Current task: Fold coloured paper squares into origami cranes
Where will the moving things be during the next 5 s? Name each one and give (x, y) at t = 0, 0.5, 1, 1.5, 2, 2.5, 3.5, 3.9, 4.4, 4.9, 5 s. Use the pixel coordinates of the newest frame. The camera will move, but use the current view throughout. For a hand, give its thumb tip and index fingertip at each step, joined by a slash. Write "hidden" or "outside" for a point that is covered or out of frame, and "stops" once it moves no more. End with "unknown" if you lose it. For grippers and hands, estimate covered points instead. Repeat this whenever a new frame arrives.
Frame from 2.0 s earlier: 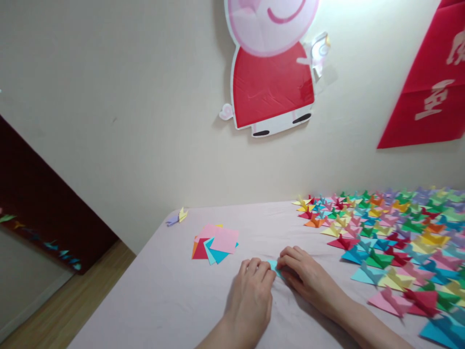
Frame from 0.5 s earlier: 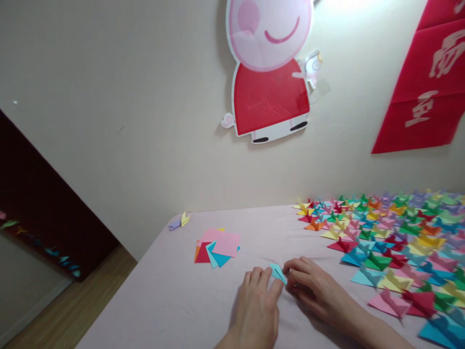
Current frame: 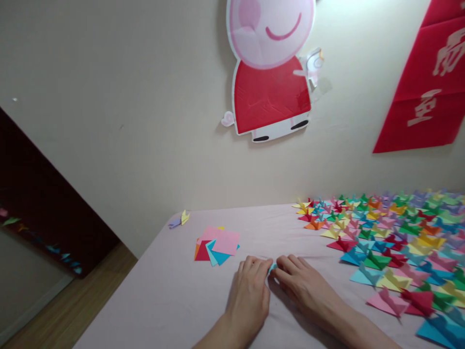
light blue origami paper: (273, 268) (280, 277) (281, 277) (277, 277) (277, 258) (278, 253) (280, 260) (279, 265) (278, 264) (280, 262) (282, 263)
left hand: (261, 285)/(275, 264) (264, 290)/(280, 278) (266, 287)/(280, 278) (269, 283)/(280, 279) (274, 249)/(276, 259) (275, 256)/(275, 259) (267, 256)/(273, 251) (265, 267)/(278, 263) (268, 267)/(278, 265) (273, 265)/(279, 268) (274, 265)/(280, 268)
right hand: (283, 279)/(276, 284) (293, 281)/(286, 292) (294, 272)/(290, 283) (284, 276)/(283, 283) (278, 254)/(282, 261) (284, 249)/(288, 255) (287, 255)/(284, 253) (291, 262)/(281, 263) (287, 260)/(283, 267) (291, 260)/(284, 264) (292, 259)/(285, 261)

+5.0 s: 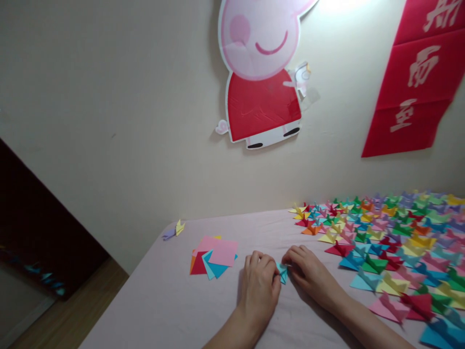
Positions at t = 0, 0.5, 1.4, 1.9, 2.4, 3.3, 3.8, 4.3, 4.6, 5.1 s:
left hand: (274, 275)/(280, 278) (274, 265)/(280, 268) (272, 264)/(275, 264) (274, 258)/(276, 262) (271, 255)/(274, 261) (272, 259)/(276, 263) (273, 261)/(276, 260) (272, 258)/(274, 262) stops
right hand: (292, 268)/(284, 270) (290, 262)/(285, 267) (285, 262)/(283, 267) (283, 263)/(281, 264) (282, 258)/(279, 262) (282, 260)/(282, 264) stops

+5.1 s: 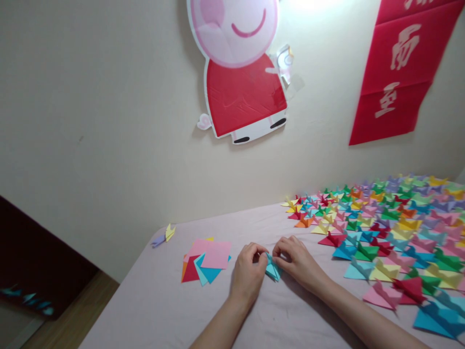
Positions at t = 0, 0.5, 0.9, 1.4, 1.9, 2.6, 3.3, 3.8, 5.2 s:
light blue origami paper: (272, 269) (272, 269) (274, 270) (273, 267) (272, 269) (273, 262) (271, 265) (273, 266) (283, 261)
left hand: (263, 255)/(267, 257) (267, 256)/(269, 263) (267, 260)/(269, 263) (265, 261)/(268, 263) (267, 260)/(270, 265) (268, 269)/(268, 261) (271, 270)/(269, 260) (278, 281)/(276, 268) (310, 298)/(281, 264)
right hand: (275, 256)/(277, 262) (274, 260)/(275, 262) (273, 259)/(276, 263) (280, 275)/(274, 260) (277, 261)/(277, 262) (280, 262)/(271, 259) (280, 260)/(273, 261) (274, 258)/(274, 261) (279, 252)/(280, 246)

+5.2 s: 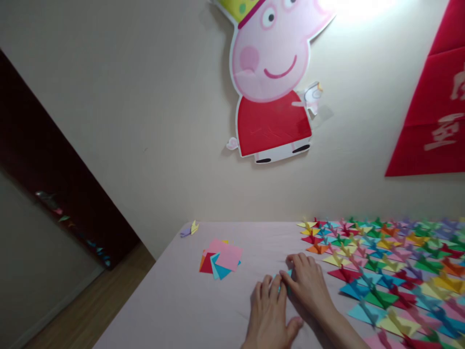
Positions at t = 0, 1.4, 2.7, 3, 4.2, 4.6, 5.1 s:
light blue origami paper: (286, 279) (280, 294) (280, 294) (285, 302) stops
left hand: (307, 320)/(286, 281) (298, 332)/(283, 296) outside/(277, 320) outside/(284, 304) outside/(279, 312) outside/(276, 315) outside/(285, 308)
right hand: (286, 269)/(288, 264) (292, 264)/(292, 263) (299, 296)/(293, 281) (300, 307)/(291, 297) (285, 291)/(284, 279) (289, 291)/(284, 278) (292, 287)/(286, 277)

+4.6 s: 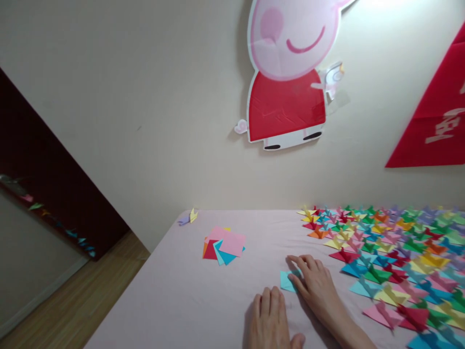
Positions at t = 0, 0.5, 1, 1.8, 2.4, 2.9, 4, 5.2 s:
light blue origami paper: (288, 281) (287, 280) (290, 277) (289, 280) (289, 280) (289, 280) (292, 293) (293, 293)
left hand: (303, 336)/(280, 294) (310, 325)/(289, 287) (307, 326)/(289, 288) (306, 325)/(289, 288) (304, 327)/(290, 290) (289, 316)/(286, 283) (282, 307)/(297, 294) (290, 285)/(291, 290)
right hand: (292, 272)/(287, 261) (295, 269)/(289, 260) (291, 267)/(290, 254) (302, 261)/(293, 255) (299, 268)/(293, 256) (299, 275)/(291, 275) (314, 311)/(300, 298) (301, 292)/(302, 294)

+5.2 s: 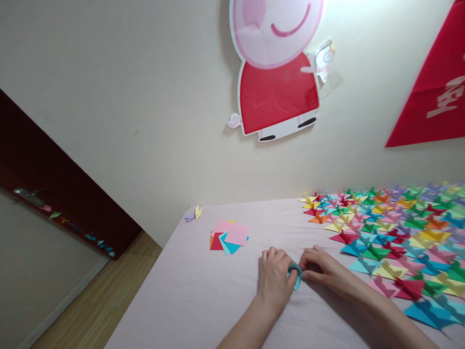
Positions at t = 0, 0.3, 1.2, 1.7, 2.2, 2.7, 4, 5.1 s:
light blue origami paper: (296, 275) (297, 276) (296, 274) (297, 273) (297, 275) (296, 276) (295, 275) (290, 262)
left hand: (293, 268)/(294, 273) (295, 268)/(295, 270) (289, 263)/(291, 270) (290, 264)/(294, 268) (293, 262)/(294, 267) (291, 258)/(293, 267) (294, 272)/(293, 270) (286, 265)/(288, 262)
right hand: (303, 274)/(304, 275) (303, 271)/(303, 272) (303, 269)/(301, 270) (301, 266)/(301, 269) (300, 265)/(302, 270) (300, 265)/(303, 271) (301, 267)/(301, 271) (296, 261)/(298, 266)

